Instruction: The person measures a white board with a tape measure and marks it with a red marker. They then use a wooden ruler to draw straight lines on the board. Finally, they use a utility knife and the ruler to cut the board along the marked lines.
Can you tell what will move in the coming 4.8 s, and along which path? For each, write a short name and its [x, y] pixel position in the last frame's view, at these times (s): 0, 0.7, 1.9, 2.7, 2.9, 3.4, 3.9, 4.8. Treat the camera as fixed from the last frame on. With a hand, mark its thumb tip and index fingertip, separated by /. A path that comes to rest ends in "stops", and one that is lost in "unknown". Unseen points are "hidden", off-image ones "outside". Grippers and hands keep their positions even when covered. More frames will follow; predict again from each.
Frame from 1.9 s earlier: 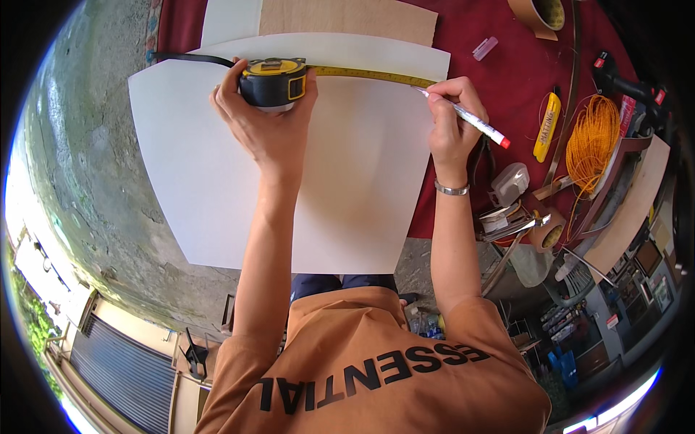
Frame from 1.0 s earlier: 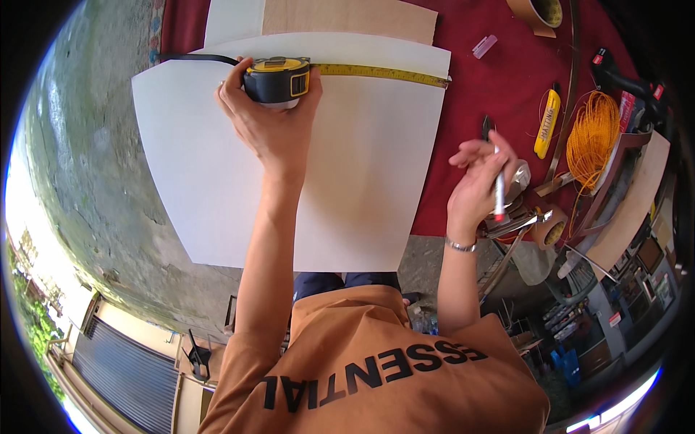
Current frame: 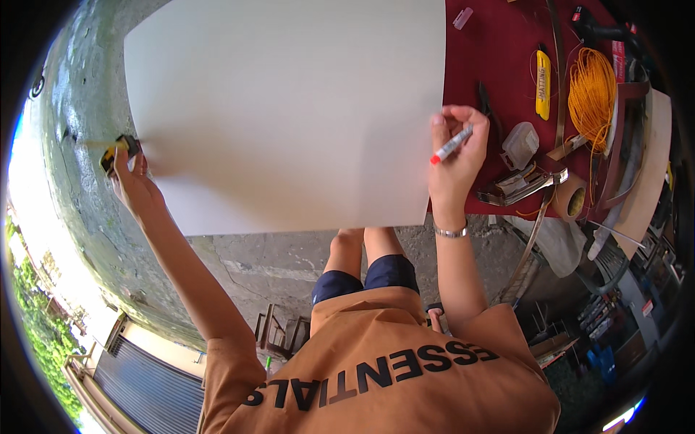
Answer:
yellow and black tape measure: [119, 153] [283, 152] [286, 161] [285, 161] [285, 161] [285, 162] [236, 213] [276, 179]
white marker with red end: [453, 143] [464, 190] [437, 182] [436, 181] [439, 182] [511, 147] outside [513, 54]
large white board: [288, 109] [294, 110] [294, 110] [294, 110] [294, 110] [294, 110] [282, 83] [290, 118]
left hand: [122, 152]/[123, 146] [309, 146]/[261, 138] [312, 154]/[262, 147] [314, 154]/[262, 145] [315, 152]/[263, 146] [312, 153]/[263, 147] [247, 206]/[238, 198] [302, 172]/[252, 161]
right hand: [436, 116]/[451, 112] [448, 161]/[450, 153] [413, 162]/[411, 162] [413, 160]/[410, 163] [418, 162]/[413, 161] [509, 122]/[494, 104] outside [499, 16]/outside

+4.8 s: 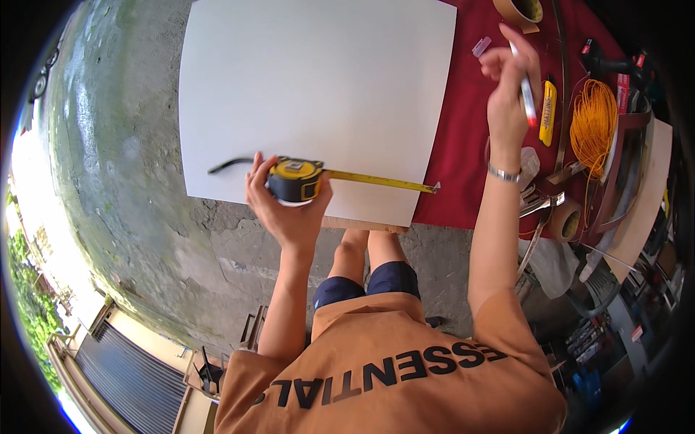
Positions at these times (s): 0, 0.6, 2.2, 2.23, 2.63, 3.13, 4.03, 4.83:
yellow and black tape measure: [295, 179] [297, 168] [300, 170] [300, 170] [301, 170] [300, 170] [300, 171] [255, 225]
white marker with red end: [525, 87] [455, 218] [432, 212] [432, 212] [443, 214] [435, 213] [433, 213] outside
left hand: [320, 175]/[275, 159] [324, 164]/[281, 148] [328, 167]/[281, 149] [328, 167]/[281, 149] [327, 166]/[281, 150] [325, 166]/[280, 152] [325, 166]/[282, 152] [256, 220]/[260, 218]
right hand: [516, 53]/[500, 32] [444, 192]/[445, 180] [412, 189]/[410, 189] [412, 189]/[410, 189] [425, 193]/[421, 190] [414, 192]/[413, 190] [420, 190]/[416, 189] outside

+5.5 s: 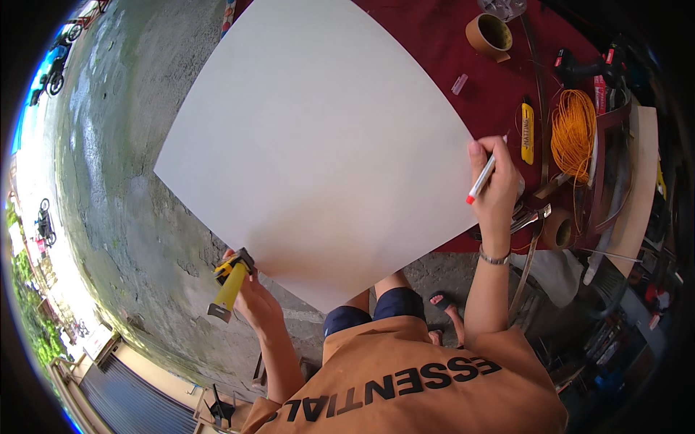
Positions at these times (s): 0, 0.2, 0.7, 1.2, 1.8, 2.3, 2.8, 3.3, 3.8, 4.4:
yellow and black tape measure: [233, 266] [207, 223] [333, 89] [328, 95] stops
white marker with red end: [484, 176] [450, 244] [420, 275] [473, 211] [464, 125] [463, 124] [464, 124] [463, 123] [461, 123] [479, 126]
large white board: [315, 146] [329, 152] [335, 173] [342, 168] stops
left hand: [238, 267]/[229, 251] [227, 214]/[206, 208] [357, 96]/[315, 80] [353, 95]/[309, 81] stops
right hand: [468, 141]/[476, 152] [449, 218]/[451, 220] [417, 258]/[426, 244] [457, 187]/[458, 180] [439, 112]/[439, 116] [439, 109]/[438, 113] [439, 108]/[436, 112] [437, 108]/[435, 112] [437, 108]/[435, 112] [459, 114]/[454, 113]

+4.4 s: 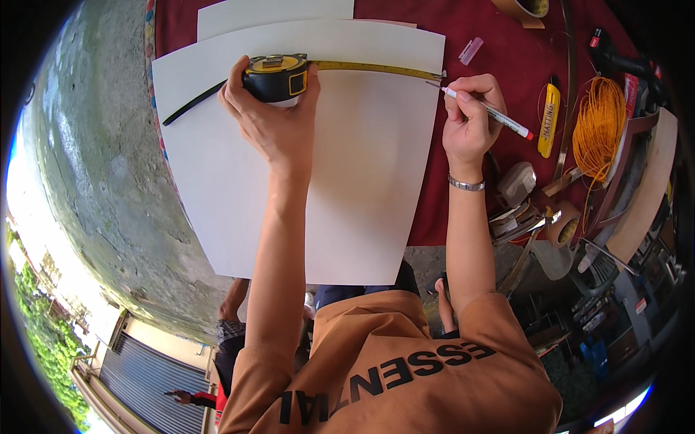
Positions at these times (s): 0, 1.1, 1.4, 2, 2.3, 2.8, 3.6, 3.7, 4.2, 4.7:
yellow and black tape measure: [276, 78] [172, 181] [174, 223] [248, 216] [284, 205] [279, 207] [280, 208] [280, 207] [281, 207] [282, 227]
white marker with red end: [491, 113] [413, 272] [410, 275] [458, 239] [451, 242] [434, 228] [429, 223] [429, 223] [428, 222] [530, 178]
large white board: [311, 152] [300, 145] [296, 145] stops
left hand: [315, 70]/[246, 57] [187, 168]/[175, 164] [178, 216]/[172, 211] [272, 200]/[226, 200] [310, 192]/[260, 193] [307, 192]/[254, 195] [308, 193]/[254, 196] [308, 193]/[254, 196] [308, 193]/[255, 197] [310, 214]/[258, 210]
right hand: [464, 92]/[457, 90] [401, 254]/[419, 236] [405, 252]/[420, 228] [463, 214]/[464, 186] [436, 219]/[443, 208] [409, 206]/[407, 207] [405, 202]/[402, 205] [405, 202]/[402, 204] [404, 201]/[402, 204] [534, 148]/[506, 104]

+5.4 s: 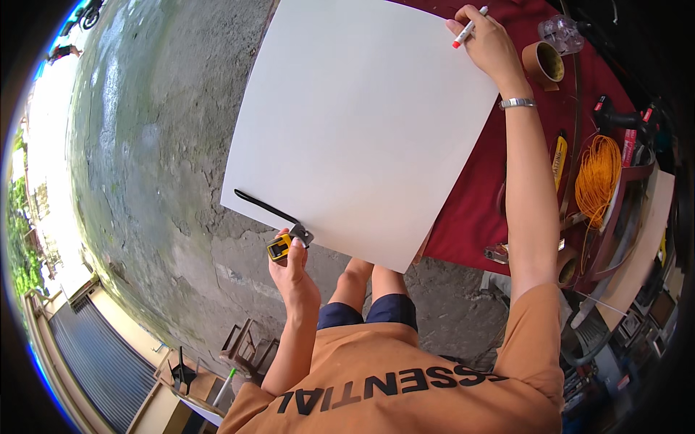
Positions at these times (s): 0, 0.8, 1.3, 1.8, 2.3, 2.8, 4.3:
yellow and black tape measure: [288, 242] [361, 129] [343, 126] [346, 127] [347, 128] [347, 125] [201, 177]
white marker with red end: [468, 28] [440, 287] [484, 231] [480, 161] [478, 162] [479, 162] [444, 262]
large white board: [353, 128] [342, 182] [350, 179] [350, 179] [350, 179] [350, 179] [341, 180]
left hand: [293, 242]/[285, 231] [385, 132]/[348, 108] [372, 125]/[328, 107] [372, 127]/[329, 106] [372, 129]/[329, 106] [374, 128]/[328, 107] [213, 171]/[202, 173]
right hand: [452, 24]/[463, 23] [433, 270]/[438, 270] [468, 207]/[473, 200] [456, 142]/[455, 146] [454, 142]/[452, 146] [455, 143]/[453, 147] [431, 244]/[445, 235]

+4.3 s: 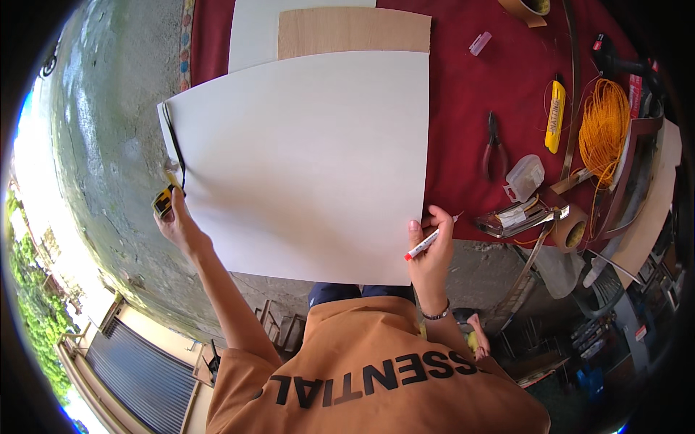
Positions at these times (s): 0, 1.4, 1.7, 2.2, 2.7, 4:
yellow and black tape measure: [167, 199] [299, 194] [300, 195] [302, 195] [302, 195] [457, 128]
white marker with red end: [428, 241] [446, 234] [435, 222] [437, 220] [438, 221] [520, 255]
large white board: [304, 166] [304, 140] stops
left hand: [176, 191]/[168, 193] [328, 184]/[276, 181] [327, 185]/[276, 183] [329, 184]/[278, 183] [328, 185]/[278, 183] [455, 147]/[456, 94]
right hand: [411, 223]/[427, 209] [425, 212]/[427, 206] [412, 202]/[412, 202] [415, 199]/[412, 199] [417, 199]/[413, 199] [519, 245]/[532, 244]

